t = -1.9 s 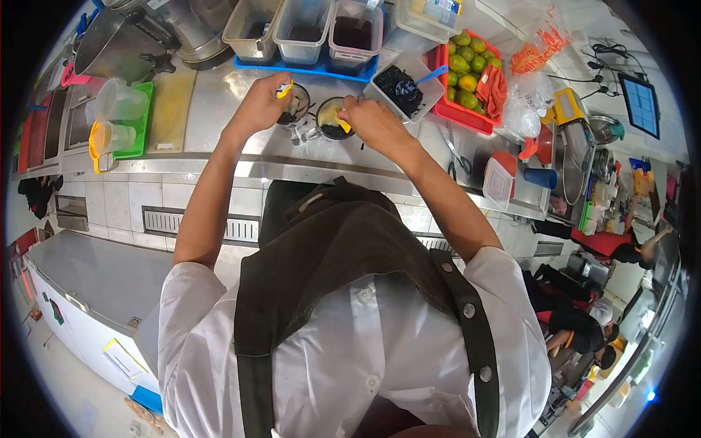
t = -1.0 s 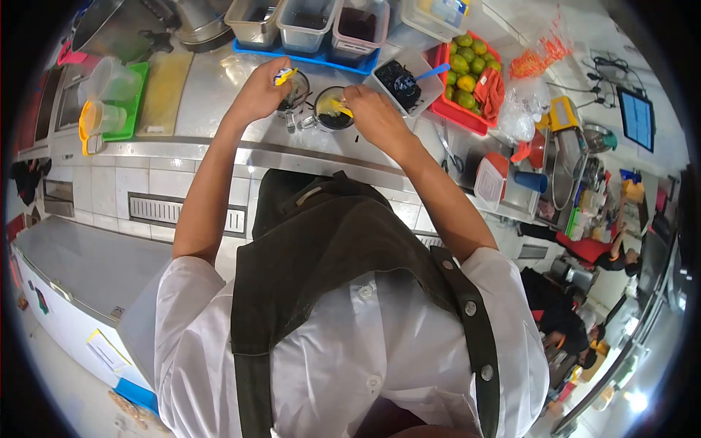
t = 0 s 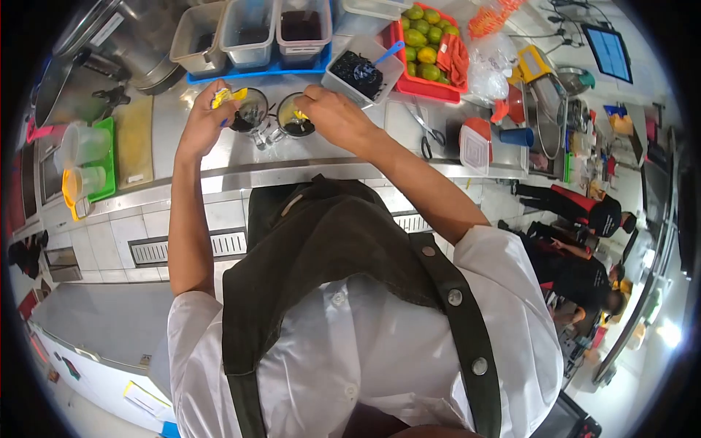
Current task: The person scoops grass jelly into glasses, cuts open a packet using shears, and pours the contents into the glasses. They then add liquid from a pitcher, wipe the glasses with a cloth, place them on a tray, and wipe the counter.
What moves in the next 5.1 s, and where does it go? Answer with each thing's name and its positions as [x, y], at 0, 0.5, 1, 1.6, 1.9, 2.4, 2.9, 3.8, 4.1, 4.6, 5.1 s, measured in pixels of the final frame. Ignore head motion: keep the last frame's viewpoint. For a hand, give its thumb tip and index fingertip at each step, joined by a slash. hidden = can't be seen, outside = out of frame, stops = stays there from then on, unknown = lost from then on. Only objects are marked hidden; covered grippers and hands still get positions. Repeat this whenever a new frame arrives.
yellow sachet: [228, 97] [233, 98] [234, 96] [236, 100] [353, 114] [506, 215] hidden hidden hidden hidden hidden
yellow sachet: [300, 114] [304, 116] [298, 114] [308, 112] [402, 135] [512, 218] hidden hidden hidden hidden hidden
left hand: [238, 102]/[231, 100] [242, 107]/[236, 105] [251, 91]/[231, 97] [250, 100]/[242, 92] [347, 134]/[346, 120] [506, 223]/[511, 210] [426, 220]/[416, 215] [352, 285]/[346, 282] [297, 201]/[274, 200] [298, 142]/[292, 132] [179, 218]/[190, 210]
right hand: [317, 112]/[302, 104] [317, 117]/[300, 113] [316, 110]/[314, 101] [320, 120]/[323, 107] [420, 137]/[397, 129] [513, 220]/[512, 216] [460, 200]/[458, 197] [411, 159]/[399, 150] [420, 47]/[408, 44] [264, 190]/[258, 189] [81, 152]/[86, 147]

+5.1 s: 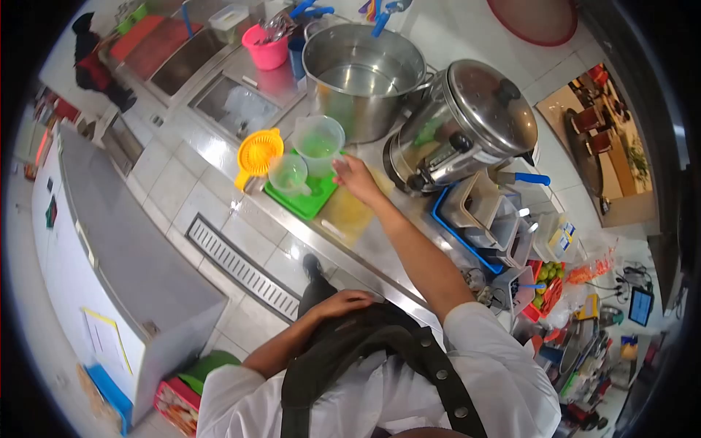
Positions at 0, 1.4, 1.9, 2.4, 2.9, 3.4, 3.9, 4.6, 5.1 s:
large clear plastic pitcher: [319, 143] [353, 50] [428, 200] [489, 363] [488, 356] [487, 356] [493, 354] [493, 352] [493, 346]
left hand: [368, 305]/[372, 303] [241, 302]/[241, 298] [242, 311]/[242, 306] [265, 310]/[265, 304] [243, 303]/[243, 296] [251, 303]/[250, 297] [251, 314]/[250, 308] stops
right hand: [331, 164]/[331, 163] [373, 52]/[365, 60] [475, 275]/[451, 248] [499, 374]/[489, 380] [508, 357]/[498, 365] [509, 354]/[500, 362] [514, 352]/[509, 357] [516, 347]/[508, 354] [516, 341]/[508, 346]

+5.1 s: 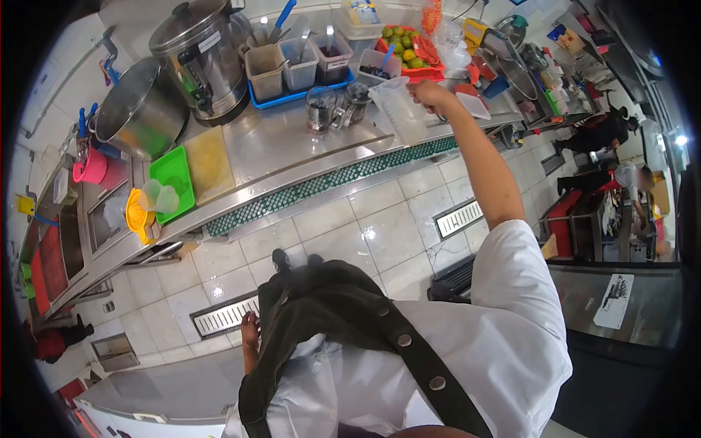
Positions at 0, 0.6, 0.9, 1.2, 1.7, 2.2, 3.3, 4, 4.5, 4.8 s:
large clear plastic pitcher: [400, 111] [370, 111] [350, 116] [339, 121] [331, 126] [342, 124] [367, 120] [387, 120] [223, 133] [154, 154]
left hand: [253, 311]/[250, 309] [254, 313]/[254, 310] [240, 308]/[252, 306] [224, 319]/[234, 321] [198, 312]/[205, 313] [214, 316]/[223, 315] [230, 325]/[233, 323] [237, 309]/[249, 306] [227, 314]/[239, 310] [207, 314]/[220, 307]
right hand: [405, 84]/[410, 96] [384, 88]/[387, 101] [357, 87]/[365, 100] [345, 85]/[356, 98] [342, 85]/[350, 100] [347, 84]/[356, 98] [397, 104]/[396, 119] [403, 96]/[409, 100] [247, 131]/[245, 122] [161, 154]/[167, 156]

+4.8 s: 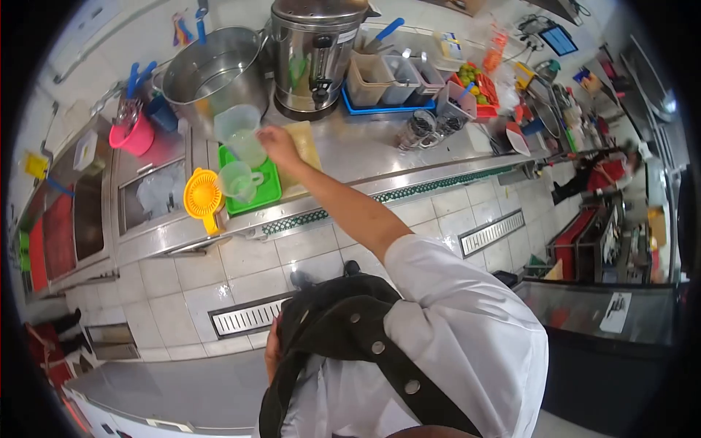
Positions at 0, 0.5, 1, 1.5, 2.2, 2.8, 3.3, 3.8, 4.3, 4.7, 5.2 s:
glass mug with grass jelly: [417, 129] [417, 129] [417, 129] [423, 137] [456, 34] outside outside outside hidden hidden hidden
glass mug with grass jelly: [447, 125] [447, 125] [464, 116] [455, 120] [497, 18] outside outside outside hidden hidden hidden
large clear plastic pitcher: [241, 135] [230, 148] stops
left hand: [274, 317]/[286, 309] [301, 274]/[306, 270] [406, 167]/[398, 158] [435, 149]/[422, 126] [383, 164]/[364, 146] [378, 160]/[358, 148] [379, 158]/[360, 149] [377, 161]/[359, 149] [473, 177]/[478, 160] [521, 175]/[524, 175] [515, 169]/[517, 172]
right hand: [256, 136]/[260, 140] [377, 223]/[372, 222] [429, 147]/[433, 145] [429, 151]/[437, 151] [461, 41]/[469, 48] outside outside [435, 3]/outside [451, 231]/[443, 232] [473, 196]/[473, 193] [511, 140]/[514, 140]

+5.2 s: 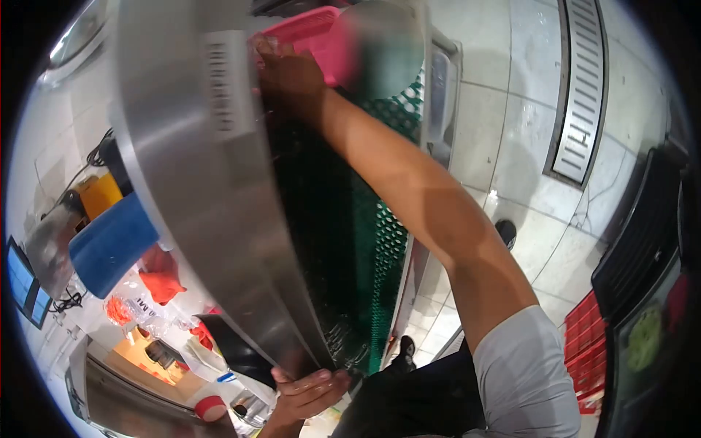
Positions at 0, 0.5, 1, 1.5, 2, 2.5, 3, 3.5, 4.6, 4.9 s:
small shot glass: hidden hidden hidden outside [306, 432] [312, 411] [275, 427] [276, 413] [264, 407] [262, 408]
small shot glass: hidden hidden hidden outside outside [299, 408] hidden hidden hidden hidden
small metal ladle: [249, 373] [249, 373] [249, 373] [249, 373] [249, 373] [249, 373] [251, 374] [255, 388] [259, 408] [246, 405]
left hand: [334, 379]/[341, 384] [330, 386]/[339, 384] [322, 400]/[323, 396] outside [309, 437]/[300, 428] [313, 411]/[308, 407] [275, 429]/[270, 423] [275, 414]/[273, 408] [260, 410]/[264, 402] [260, 409]/[260, 404]
right hand: [263, 75]/[260, 57] [314, 52]/[310, 38] [384, 100]/[374, 93] outside outside [305, 407]/[298, 406] [246, 386]/[241, 382] [236, 397]/[241, 395] [274, 433]/[267, 434] [238, 423]/[239, 416]

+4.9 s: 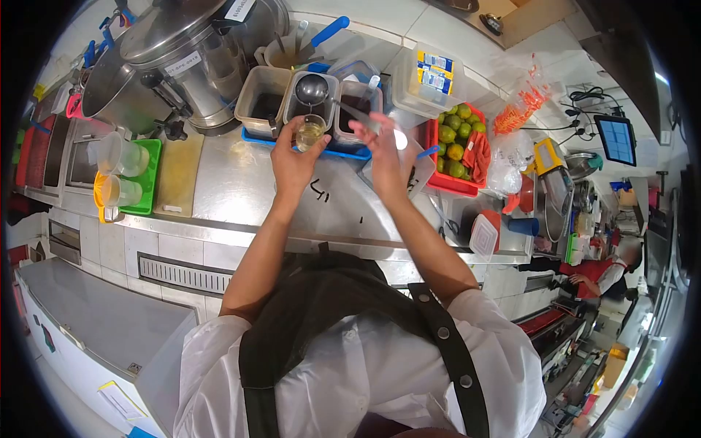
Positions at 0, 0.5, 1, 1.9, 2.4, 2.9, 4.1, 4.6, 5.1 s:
small shot glass: [310, 131] [252, 188] [242, 186] stops
small shot glass: hidden [281, 186] [281, 186] [310, 126] [306, 122] [305, 131] [295, 199] [290, 201] [331, 200]
small metal ladle: [332, 101] [317, 112] [315, 110] [333, 100] [334, 125] [330, 109] [333, 99] stops
orange cloth: [476, 155] [476, 155] [476, 155] [476, 155] [476, 155] [476, 155] [489, 156] [375, 210] [345, 205]
left hand: [327, 138]/[304, 119] [264, 192]/[245, 177] [256, 195]/[228, 180] [330, 135]/[290, 123] [324, 130]/[283, 119] [321, 141]/[285, 131] [300, 226]/[266, 209] [303, 202]/[267, 188] [345, 208]/[291, 152]
right hand: [382, 125]/[370, 115] [317, 120]/[314, 115] [335, 86]/[327, 91] [399, 83]/[378, 85] [358, 190]/[351, 170] [398, 142]/[381, 129] [502, 157]/[508, 152] [404, 198]/[395, 184] [366, 203]/[353, 177]

